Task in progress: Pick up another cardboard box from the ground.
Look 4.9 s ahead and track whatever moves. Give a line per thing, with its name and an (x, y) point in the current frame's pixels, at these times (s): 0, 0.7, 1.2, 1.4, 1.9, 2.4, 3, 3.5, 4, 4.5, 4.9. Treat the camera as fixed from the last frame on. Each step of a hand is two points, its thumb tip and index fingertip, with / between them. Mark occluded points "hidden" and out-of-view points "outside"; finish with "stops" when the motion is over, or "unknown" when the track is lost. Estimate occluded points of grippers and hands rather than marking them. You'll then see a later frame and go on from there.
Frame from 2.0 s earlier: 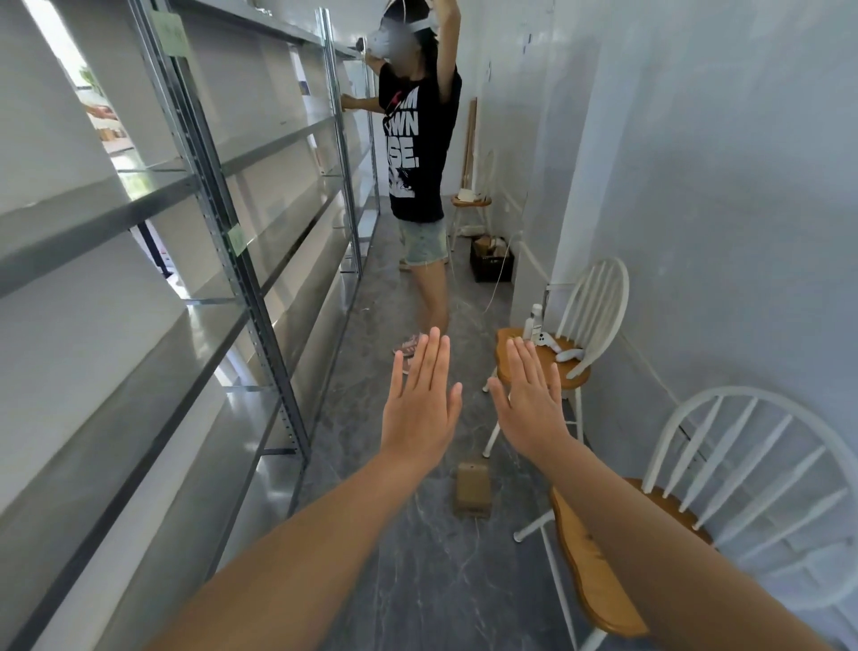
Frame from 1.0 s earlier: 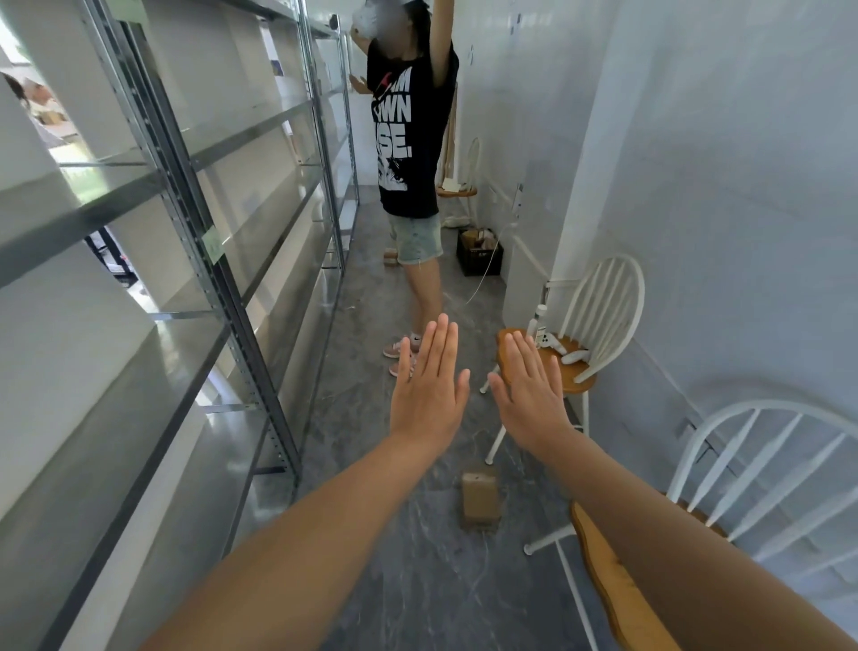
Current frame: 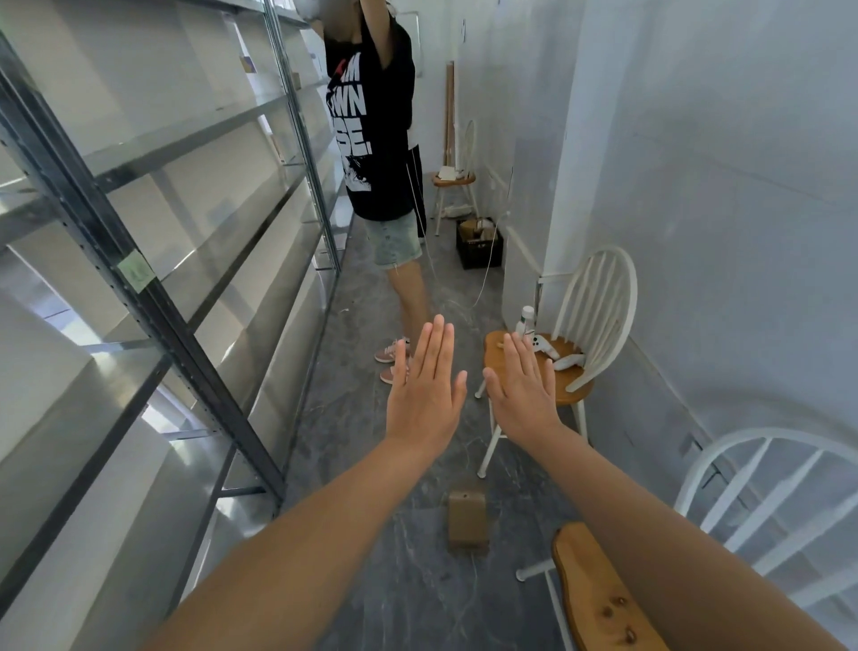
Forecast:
small brown cardboard box with label: (466, 519) (466, 519) (466, 519) (466, 519) (466, 519) (466, 519) (466, 519) (466, 519) (469, 516) (451, 493) (413, 441)
left hand: (458, 369)/(444, 325) (447, 313)/(437, 280) (418, 297)/(412, 267) (418, 295)/(412, 266) (447, 278)/(441, 254) (480, 267)/(469, 246) (471, 320)/(461, 305) (448, 430)/(442, 419) (445, 503)/(442, 509) (428, 485)/(427, 492) (393, 440)/(390, 447)
right hand: (492, 365)/(510, 333) (475, 317)/(494, 293) (442, 298)/(461, 279) (441, 302)/(461, 283) (465, 283)/(480, 267) (491, 273)/(502, 258) (477, 327)/(486, 316) (469, 449)/(476, 441) (483, 505)/(488, 513) (466, 481)/(471, 487) (429, 423)/(430, 428)

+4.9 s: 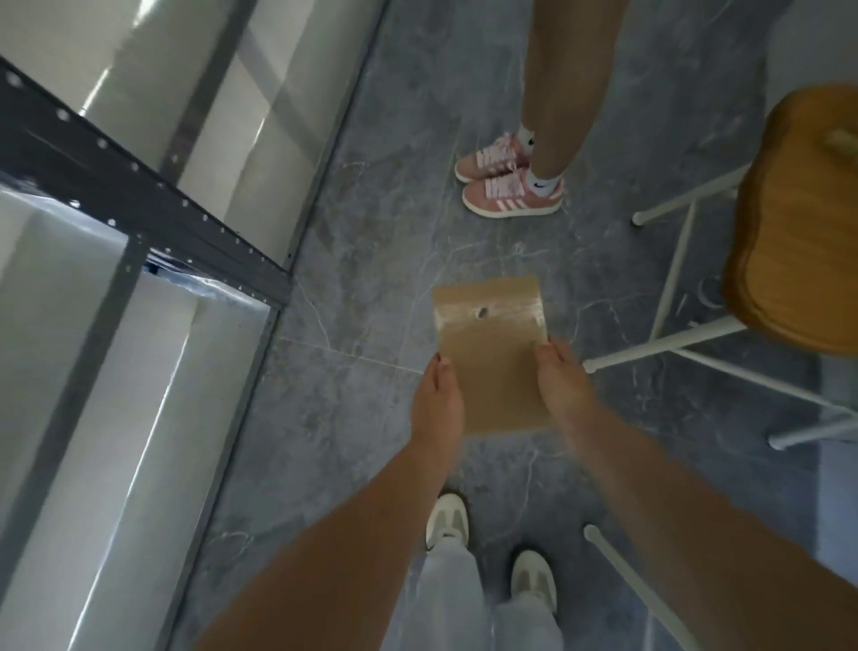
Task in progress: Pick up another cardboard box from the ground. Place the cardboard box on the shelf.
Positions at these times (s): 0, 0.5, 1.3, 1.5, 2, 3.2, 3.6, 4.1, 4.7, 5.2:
small brown cardboard box with label: (492, 354) (476, 241) hidden hidden hidden hidden hidden hidden hidden hidden
left hand: (443, 359)/(435, 355) (368, 260)/(354, 242) unknown
right hand: (546, 338)/(542, 336) (591, 210)/(551, 220) unknown

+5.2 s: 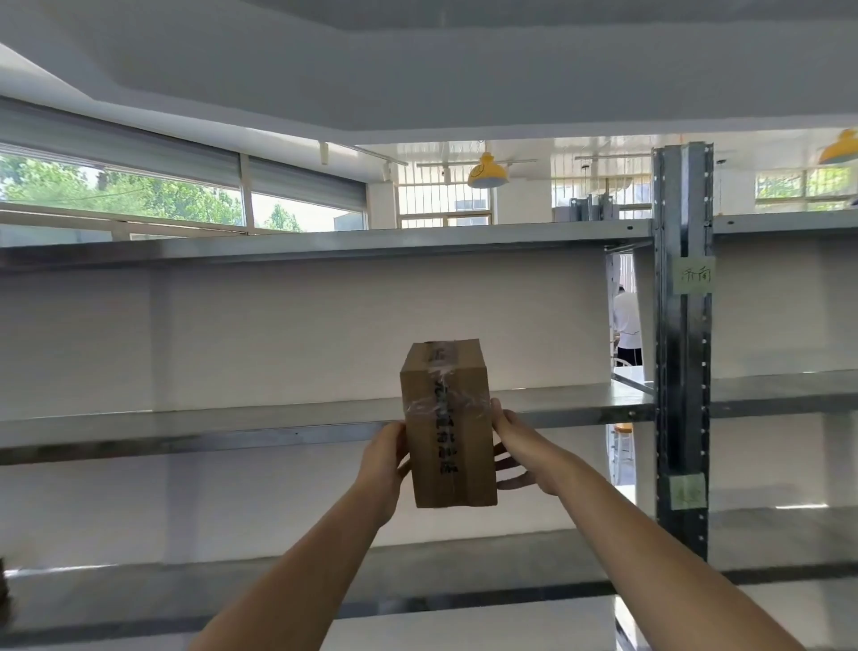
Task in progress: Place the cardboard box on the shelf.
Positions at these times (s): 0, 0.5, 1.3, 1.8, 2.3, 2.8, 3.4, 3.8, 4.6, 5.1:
small brown cardboard box with label: (449, 424) (465, 419) (472, 454) (461, 446) (457, 439) (460, 428) (447, 422) (438, 423) (456, 473) (437, 485)
left hand: (406, 430)/(424, 430) (427, 414)/(437, 420) (423, 424)/(438, 435) (414, 432)/(432, 435) (414, 450)/(424, 435) (417, 438)/(430, 447) (390, 455)/(402, 461) (379, 460)/(391, 467) (346, 454)/(404, 497) (347, 482)/(390, 489)
right hand: (493, 400)/(484, 418) (510, 397)/(491, 416) (514, 422)/(500, 433) (506, 415)/(486, 422) (498, 417)/(488, 428) (489, 420)/(487, 422) (513, 431)/(498, 421) (501, 434)/(490, 416) (513, 446)/(499, 449) (515, 447)/(530, 461)

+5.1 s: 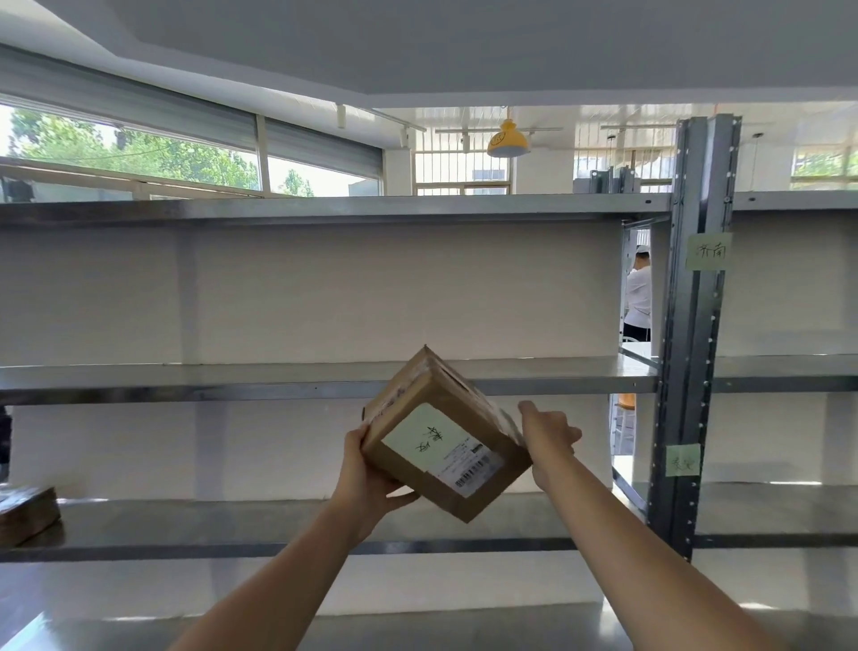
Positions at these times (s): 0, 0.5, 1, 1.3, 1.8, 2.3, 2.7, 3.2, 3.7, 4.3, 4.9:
small brown cardboard box with label: (446, 435) (428, 403) (449, 424) (449, 426) (427, 383) (340, 402) (225, 408) (26, 441) outside outside outside
left hand: (366, 427)/(403, 436) (357, 436)/(387, 426) (376, 431)/(401, 459) (385, 436)/(409, 449) (384, 423)/(394, 420) (288, 442)/(299, 415) (161, 445)/(179, 431) outside outside outside outside
right hand: (519, 404)/(533, 418) (497, 405)/(489, 384) (504, 399)/(504, 372) (476, 395)/(486, 358) (485, 387)/(472, 369) (389, 406)/(386, 382) (280, 410)/(272, 387) (106, 423)/(84, 412) outside outside outside

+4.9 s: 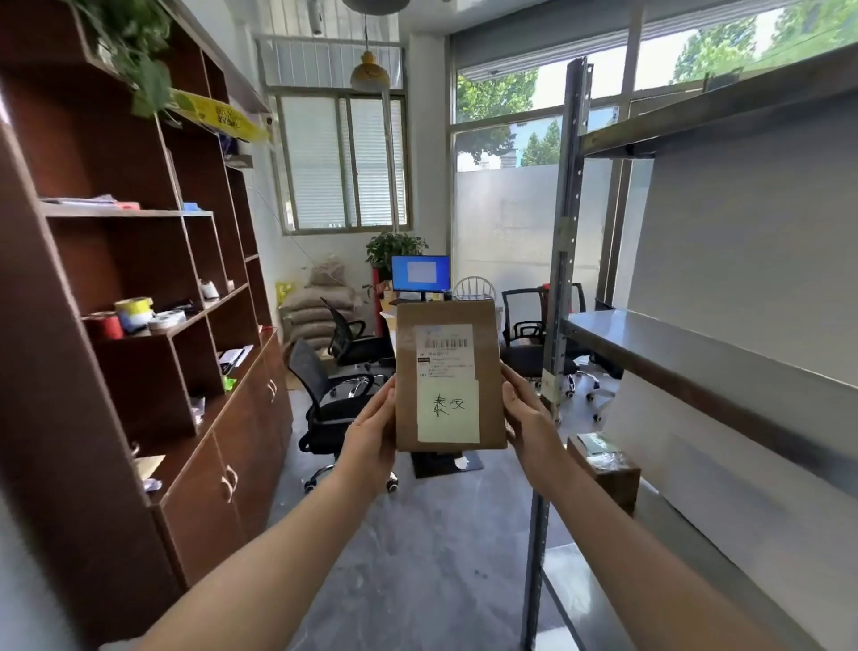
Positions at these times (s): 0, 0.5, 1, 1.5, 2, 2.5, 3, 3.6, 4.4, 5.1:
small brown cardboard box with label: (449, 376) (434, 380) (423, 354) (374, 327) (370, 323) (392, 303) (412, 290) (432, 291) (475, 292) (499, 272)
left hand: (397, 393)/(404, 378) (387, 396)/(390, 382) (382, 368)/(386, 357) (341, 336)/(347, 329) (341, 331)/(346, 323) (366, 311)/(370, 304) (391, 297)/(393, 291) (412, 300)/(416, 293) (457, 297)/(465, 291) (483, 278)/(496, 271)
right hand: (503, 386)/(492, 364) (482, 388)/(472, 369) (464, 362)/(456, 345) (407, 332)/(404, 319) (397, 326)/(396, 317) (415, 306)/(413, 298) (432, 291)/(431, 285) (449, 291)/(451, 285) (487, 293)/(490, 288) (506, 275)/(512, 266)

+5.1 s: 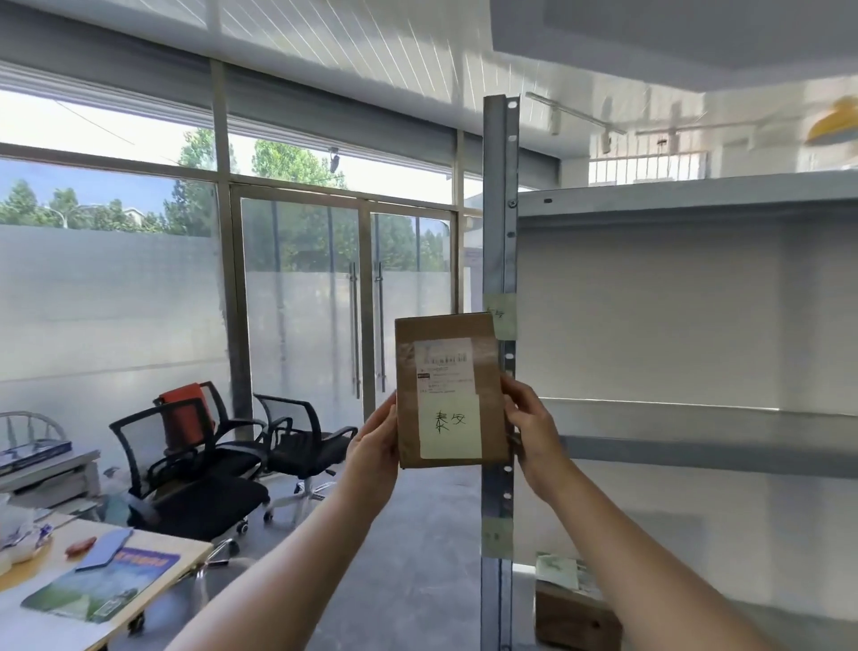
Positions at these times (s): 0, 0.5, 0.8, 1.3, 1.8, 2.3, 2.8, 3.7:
small brown cardboard box with label: (450, 391) (504, 416) (509, 420) (541, 421) (622, 377) (617, 379) (609, 395) (619, 395)
left hand: (402, 410)/(408, 392) (452, 429)/(462, 411) (459, 434)/(465, 417) (489, 432)/(494, 413) (565, 429)/(569, 383) (565, 388)/(569, 373) (566, 388)/(565, 382) (577, 381)/(581, 390)
right hand: (500, 393)/(491, 376) (555, 428)/(549, 401) (561, 433)/(556, 406) (597, 437)/(591, 408) (687, 383)/(673, 361) (674, 376)/(657, 360) (660, 386)/(638, 380) (672, 388)/(649, 390)

